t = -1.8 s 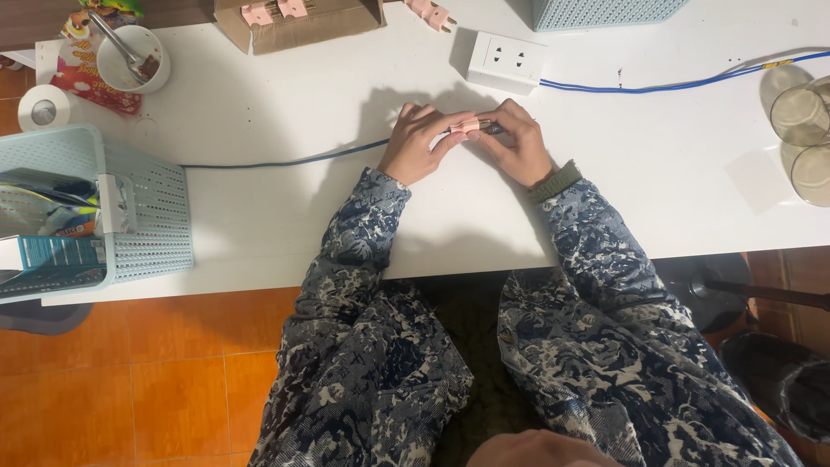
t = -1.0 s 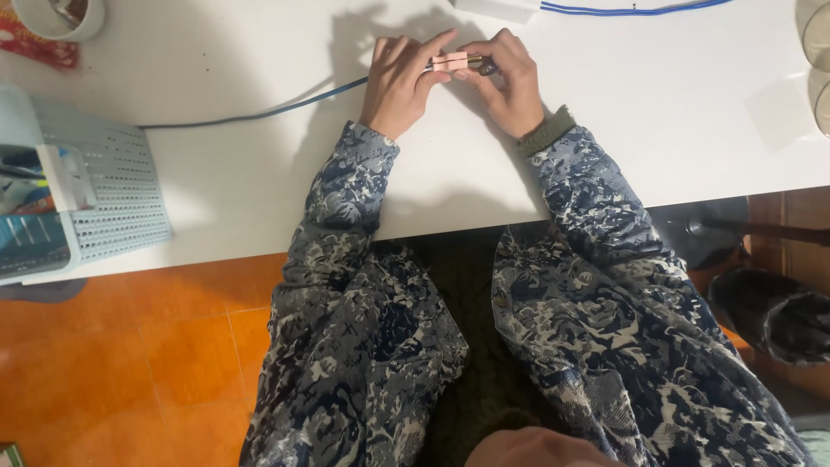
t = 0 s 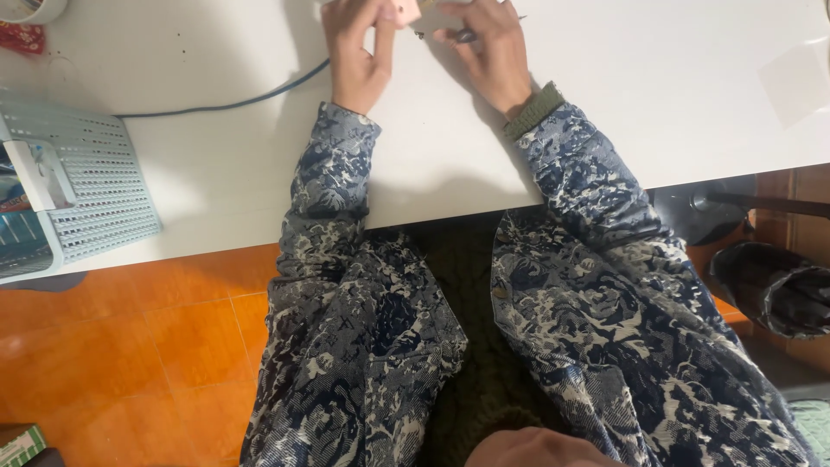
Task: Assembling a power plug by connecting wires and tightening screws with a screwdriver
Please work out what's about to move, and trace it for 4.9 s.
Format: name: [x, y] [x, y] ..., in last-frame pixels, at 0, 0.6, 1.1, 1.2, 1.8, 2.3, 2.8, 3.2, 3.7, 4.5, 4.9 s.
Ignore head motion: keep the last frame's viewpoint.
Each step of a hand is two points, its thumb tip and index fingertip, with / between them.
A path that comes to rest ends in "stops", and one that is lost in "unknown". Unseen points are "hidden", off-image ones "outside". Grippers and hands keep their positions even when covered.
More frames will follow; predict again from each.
pink power plug with blue cord: [405, 10] outside [406, 16] [407, 17] [409, 21] [412, 24] [435, 39] [431, 22] [436, 25] outside outside
clear-handled tester screwdriver: [477, 31] [469, 27] [465, 37] [464, 38] [460, 46] [465, 45] [464, 37] [466, 16] [469, 34] [453, 23] [453, 24]
left hand: [388, 8]/[391, 22] outside [394, 19]/outside [395, 21]/outside [397, 23]/outside [401, 27]/outside [424, 40]/[436, 18] [424, 34]/outside [433, 44]/[438, 20] [376, 2]/outside [397, 4]/outside
right hand: [437, 30]/[445, 22] [430, 43]/[426, 38] [434, 59]/[433, 48] [433, 59]/[433, 48] [429, 68]/[431, 53] [431, 63]/[432, 50] [436, 42]/[440, 26] [427, 30]/outside [431, 34]/outside [418, 32]/[414, 28] [424, 27]/[417, 25]

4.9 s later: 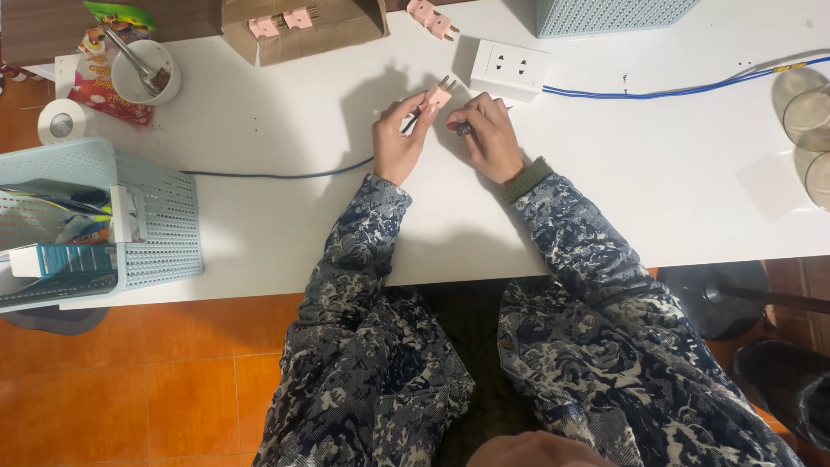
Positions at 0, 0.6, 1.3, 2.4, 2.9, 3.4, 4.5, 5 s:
pink power plug with blue cord: [438, 97] [449, 110] [449, 109] [418, 85] [420, 87] [424, 87] [438, 90] [440, 93]
clear-handled tester screwdriver: [476, 123] [479, 123] [481, 123] [491, 98] [467, 107] [468, 110] stops
left hand: [434, 108]/[428, 93] [451, 122]/[456, 107] [453, 120]/[457, 106] [409, 96]/[415, 86] [413, 96]/[418, 84] [416, 97]/[421, 84] [433, 106]/[431, 96] [435, 109]/[429, 102]
right hand: [454, 124]/[448, 123] [460, 119]/[453, 119] [459, 119]/[454, 118] [487, 106]/[504, 103] [475, 115]/[471, 102] [471, 116]/[470, 105] [473, 113]/[479, 109] [471, 116]/[481, 112]

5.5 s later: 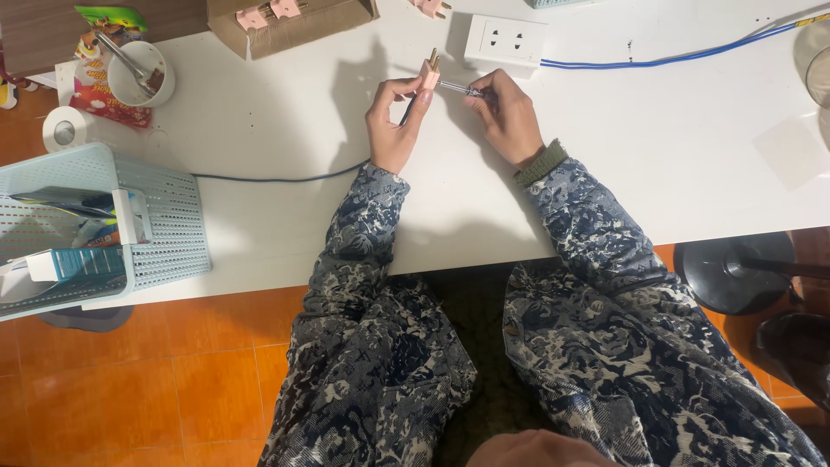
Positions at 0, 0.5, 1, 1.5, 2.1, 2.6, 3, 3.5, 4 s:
pink power plug with blue cord: [429, 75] [427, 76] [424, 75] [424, 75] [422, 76] [420, 77] [426, 82] [454, 95] [463, 115]
left hand: [425, 93]/[419, 87] [424, 92]/[418, 86] [421, 91]/[416, 84] [419, 90]/[415, 84] [419, 90]/[415, 84] [418, 91]/[415, 85] [419, 96]/[418, 89] [443, 108]/[447, 99] [453, 124]/[462, 111]
right hand: [467, 97]/[477, 92] [469, 95]/[476, 91] [465, 98]/[476, 91] [467, 97]/[474, 92] [466, 98]/[472, 92] [463, 100]/[464, 96] [465, 100]/[468, 94] [471, 94]/[467, 82] [481, 68]/[504, 13]

